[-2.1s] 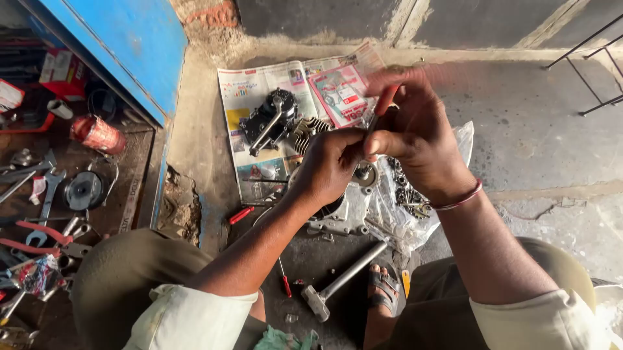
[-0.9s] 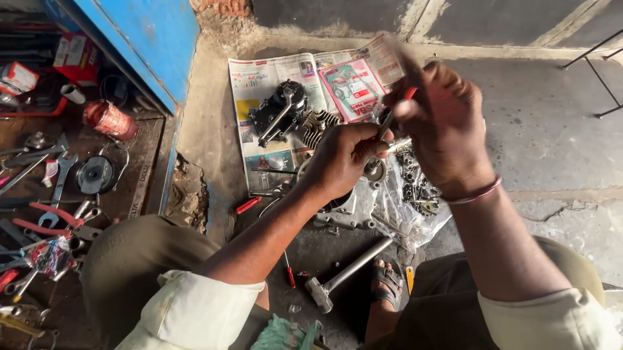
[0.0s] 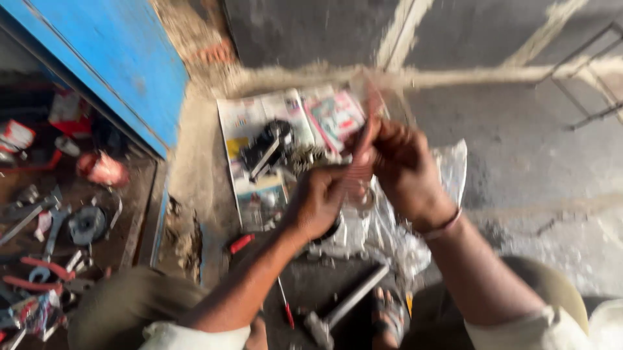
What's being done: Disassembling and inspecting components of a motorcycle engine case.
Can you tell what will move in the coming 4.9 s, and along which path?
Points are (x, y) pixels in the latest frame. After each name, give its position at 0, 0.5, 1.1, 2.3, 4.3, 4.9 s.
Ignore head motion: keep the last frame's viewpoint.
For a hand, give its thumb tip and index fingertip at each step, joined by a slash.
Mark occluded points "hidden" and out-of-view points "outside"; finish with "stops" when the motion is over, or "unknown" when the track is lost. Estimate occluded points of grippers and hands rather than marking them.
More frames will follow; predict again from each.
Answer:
T-handle socket wrench with red grip: (362, 160) (352, 176) (356, 179) (355, 157) (384, 168) (384, 164)
left hand: (356, 182)/(356, 182) (356, 184)/(357, 183) (353, 186)/(358, 189) (352, 171)/(359, 168) (362, 212)/(357, 204) (359, 207)/(356, 200)
right hand: (360, 154)/(357, 140) (357, 151)/(365, 151) (353, 176)/(350, 148) (353, 139)/(357, 137) (501, 165)/(497, 168) (533, 203)/(530, 206)

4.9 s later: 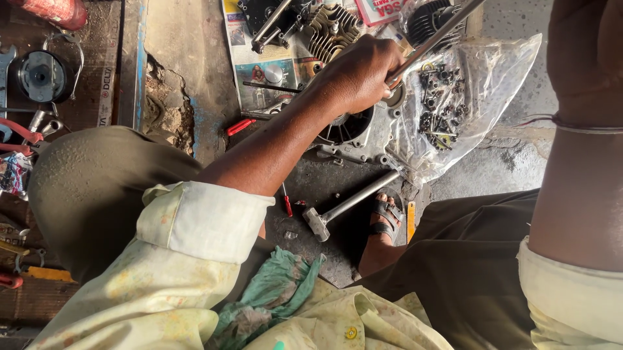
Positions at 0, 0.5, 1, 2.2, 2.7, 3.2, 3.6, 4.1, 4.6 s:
T-handle socket wrench with red grip: (438, 37) (443, 32) (451, 17) outside outside outside outside outside outside
left hand: (391, 93)/(389, 84) (392, 92)/(390, 86) (387, 91)/(385, 87) (445, 19)/(448, 23) (437, 25)/(447, 23) (445, 28)/(453, 22) (432, 25)/(446, 9) (429, 29)/(444, 22) (434, 34)/(439, 30)

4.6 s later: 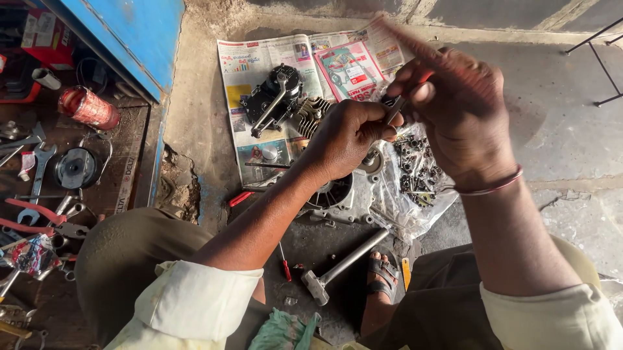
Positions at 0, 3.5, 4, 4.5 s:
T-handle socket wrench with red grip: (399, 105) hidden hidden (403, 153)
left hand: (391, 127)/(394, 123) (287, 198)/(286, 186) (288, 194)/(289, 186) (297, 199)/(293, 176)

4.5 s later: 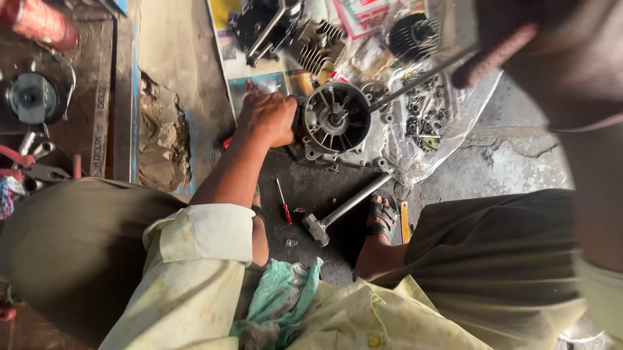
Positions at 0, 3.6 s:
T-handle socket wrench with red grip: (428, 75) (358, 69)
silver engine crankcase: (341, 122) (341, 110)
left hand: (291, 133)/(285, 106) (274, 95)/(274, 78)
right hand: (504, 2)/(517, 21) (411, 38)/(409, 13)

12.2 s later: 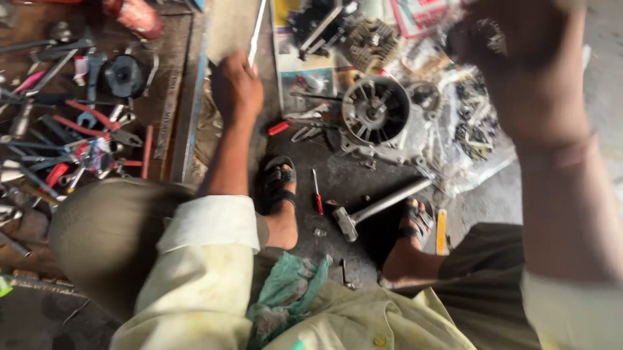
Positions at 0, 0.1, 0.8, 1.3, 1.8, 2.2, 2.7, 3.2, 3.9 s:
T-handle socket wrench with red grip: (259, 24) (243, 42) (268, 71) (272, 60) stops
silver engine crankcase: (382, 117) (382, 117) (382, 117) (364, 116) (399, 94) (400, 120) (387, 111) (398, 79) (369, 97)
left hand: (252, 65)/(245, 66) (246, 96)/(239, 94) (266, 126)/(259, 128) (275, 88)/(295, 97) (316, 20)/(333, 16) (482, 96)/outside outside outside (435, 11)/outside

